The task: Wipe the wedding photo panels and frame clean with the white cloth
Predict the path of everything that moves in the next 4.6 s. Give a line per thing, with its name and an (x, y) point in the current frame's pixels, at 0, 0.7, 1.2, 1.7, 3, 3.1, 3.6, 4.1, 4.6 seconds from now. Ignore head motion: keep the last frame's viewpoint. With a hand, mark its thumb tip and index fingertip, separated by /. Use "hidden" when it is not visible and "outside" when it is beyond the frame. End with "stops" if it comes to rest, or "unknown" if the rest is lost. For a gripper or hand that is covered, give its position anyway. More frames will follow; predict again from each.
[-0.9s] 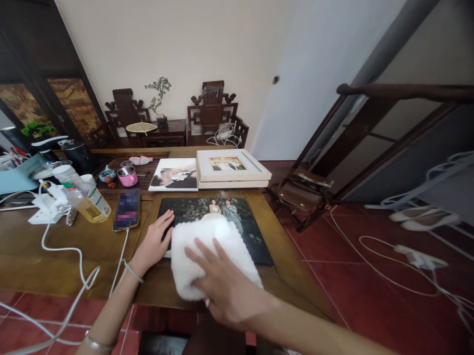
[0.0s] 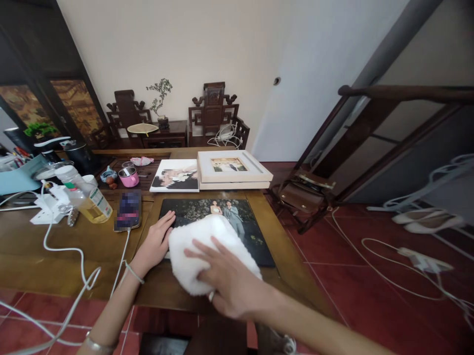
white fluffy cloth: (210, 253) (198, 249) (199, 202) (238, 202) (257, 266) (252, 246) (260, 234) (240, 200) (235, 265)
left hand: (173, 229)/(179, 217) (161, 219)/(168, 206) (177, 231)/(183, 222) stops
right hand: (214, 296)/(194, 284) (201, 285)/(184, 282) (190, 216)/(182, 210) (228, 216)/(221, 211) (288, 307)/(263, 308) (275, 274)/(263, 280) (268, 265)/(251, 264) (241, 219)/(230, 217) (242, 305)/(219, 299)

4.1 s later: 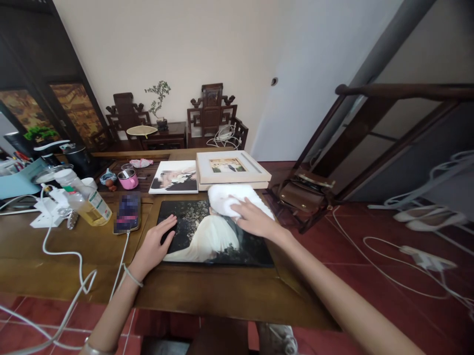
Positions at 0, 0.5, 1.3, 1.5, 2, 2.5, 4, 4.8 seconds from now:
white fluffy cloth: (238, 201) (234, 266) (214, 259) (217, 217) (210, 263) (210, 203) (203, 206) (244, 233)
right hand: (240, 220)/(229, 218) (242, 307)/(218, 301) (209, 299)/(195, 285) (207, 235)/(199, 229) (202, 307)/(189, 291) (196, 221)/(190, 216) (185, 214)/(184, 215) (237, 257)/(235, 260)

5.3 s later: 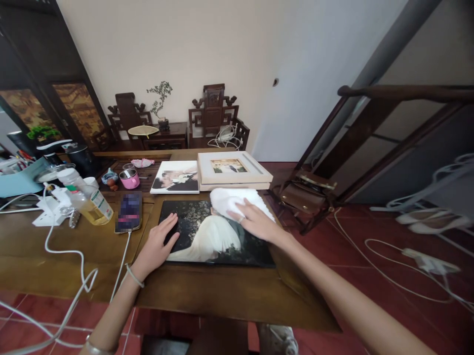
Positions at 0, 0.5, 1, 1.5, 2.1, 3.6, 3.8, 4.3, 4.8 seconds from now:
white fluffy cloth: (241, 205) (237, 249) (244, 225) (239, 209) (220, 246) (213, 231) (215, 206) (212, 265) (205, 222)
left hand: (178, 234)/(181, 217) (179, 234)/(182, 218) (178, 233)/(182, 218) (177, 234)/(181, 218) (175, 233)/(181, 219) (174, 232)/(181, 219) (174, 232)/(181, 219) (173, 232)/(180, 219) (165, 224)/(170, 209)
right hand: (230, 216)/(226, 213) (238, 273)/(234, 269) (235, 244)/(233, 243) (231, 219)/(227, 217) (217, 273)/(208, 270) (207, 268)/(197, 262) (202, 218)/(198, 215) (199, 305)/(190, 290) (190, 247)/(183, 238)

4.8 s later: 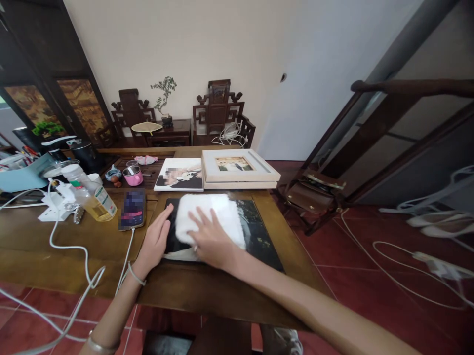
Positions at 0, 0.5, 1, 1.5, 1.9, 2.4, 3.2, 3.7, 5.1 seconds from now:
white fluffy cloth: (210, 220) (228, 211) (201, 201) (259, 206) (216, 256) (252, 229) (261, 226) (237, 219) (225, 236)
left hand: (169, 221)/(174, 207) (181, 231)/(185, 218) (181, 232)/(185, 221) (180, 230)/(184, 218) stops
right hand: (193, 246)/(186, 236) (214, 222)/(211, 220) (174, 213)/(174, 209) (242, 217)/(238, 215) (220, 296)/(209, 289) (237, 249)/(229, 246) (244, 244)/(237, 238) (230, 237)/(227, 234) (211, 269)/(204, 259)

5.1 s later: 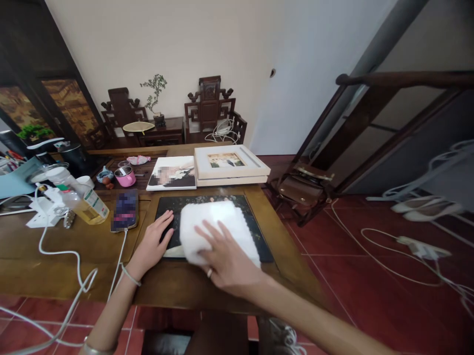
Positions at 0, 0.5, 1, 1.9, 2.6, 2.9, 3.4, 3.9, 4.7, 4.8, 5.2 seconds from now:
white fluffy cloth: (217, 233) (241, 201) (208, 243) (219, 235) (218, 223) (215, 206) (210, 212) (199, 251) (202, 200) (224, 201) (237, 259)
left hand: (172, 230)/(177, 216) (173, 230)/(178, 216) (173, 231)/(178, 216) (173, 230)/(178, 216) (172, 231)/(178, 216) (172, 231)/(177, 216) (171, 230)/(177, 216) (160, 220)/(165, 206) (173, 230)/(177, 216) stops
right hand: (204, 266)/(198, 257) (224, 212)/(222, 208) (200, 279)/(192, 269) (212, 264)/(202, 258) (210, 249)/(201, 241) (197, 225)/(194, 219) (193, 231)/(189, 224) (192, 287)/(182, 278) (193, 205)/(189, 203) (214, 203)/(212, 199) (223, 285)/(218, 280)

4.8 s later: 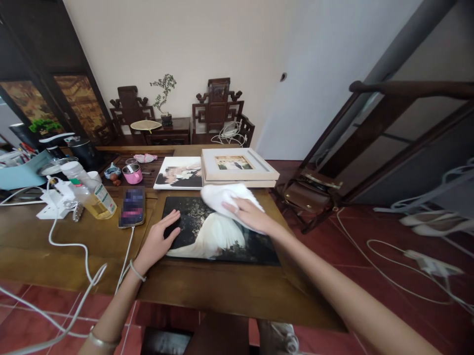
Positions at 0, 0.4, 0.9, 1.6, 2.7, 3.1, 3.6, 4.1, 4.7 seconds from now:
white fluffy cloth: (232, 202) (245, 261) (249, 203) (243, 206) (230, 250) (222, 202) (218, 251) (215, 214) (218, 202)
right hand: (222, 204)/(219, 200) (231, 286)/(225, 281) (238, 202)/(234, 202) (232, 204)/(230, 210) (222, 283)/(208, 274) (209, 218)/(205, 214) (215, 284)/(199, 276) (202, 238)/(194, 231) (203, 217)/(198, 212)

